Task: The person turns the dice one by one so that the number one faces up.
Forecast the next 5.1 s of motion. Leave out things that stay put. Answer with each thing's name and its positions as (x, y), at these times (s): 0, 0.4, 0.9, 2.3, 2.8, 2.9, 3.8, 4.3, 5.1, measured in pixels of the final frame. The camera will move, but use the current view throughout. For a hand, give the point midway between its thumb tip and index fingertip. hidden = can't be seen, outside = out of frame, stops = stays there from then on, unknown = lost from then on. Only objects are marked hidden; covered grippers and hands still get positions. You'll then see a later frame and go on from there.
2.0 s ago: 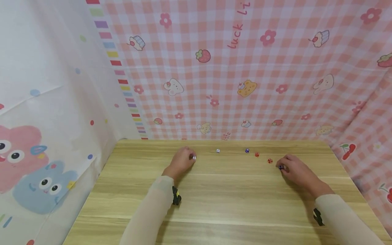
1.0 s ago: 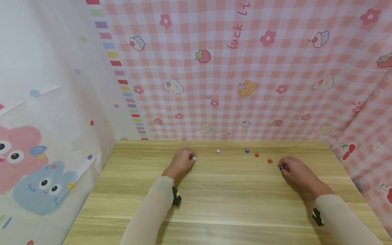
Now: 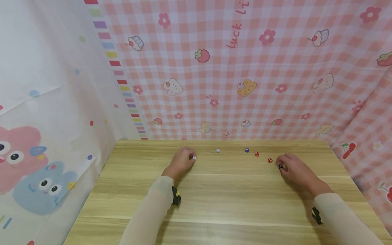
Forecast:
blue die: (281, 166) (281, 166) (281, 167) (279, 165) (264, 161) (260, 161) (239, 160) (230, 165) (228, 165)
right hand: (274, 164) (274, 165) (275, 165) (272, 164) (259, 161) (255, 160) (236, 160) (227, 164) (225, 165)

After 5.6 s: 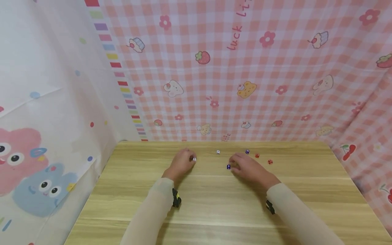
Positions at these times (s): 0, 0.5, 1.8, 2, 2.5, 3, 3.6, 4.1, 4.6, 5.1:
right hand: (227, 164) (243, 158) (265, 161) stops

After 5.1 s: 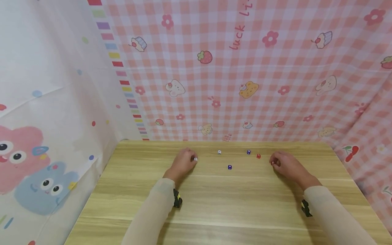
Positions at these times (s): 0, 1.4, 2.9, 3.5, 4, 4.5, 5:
red die: (273, 163) (273, 163) (273, 163) (272, 164) (257, 165) (244, 165) (242, 167)
right hand: (267, 162) (267, 163) (267, 162) (265, 163) (252, 164) (239, 166) (237, 166)

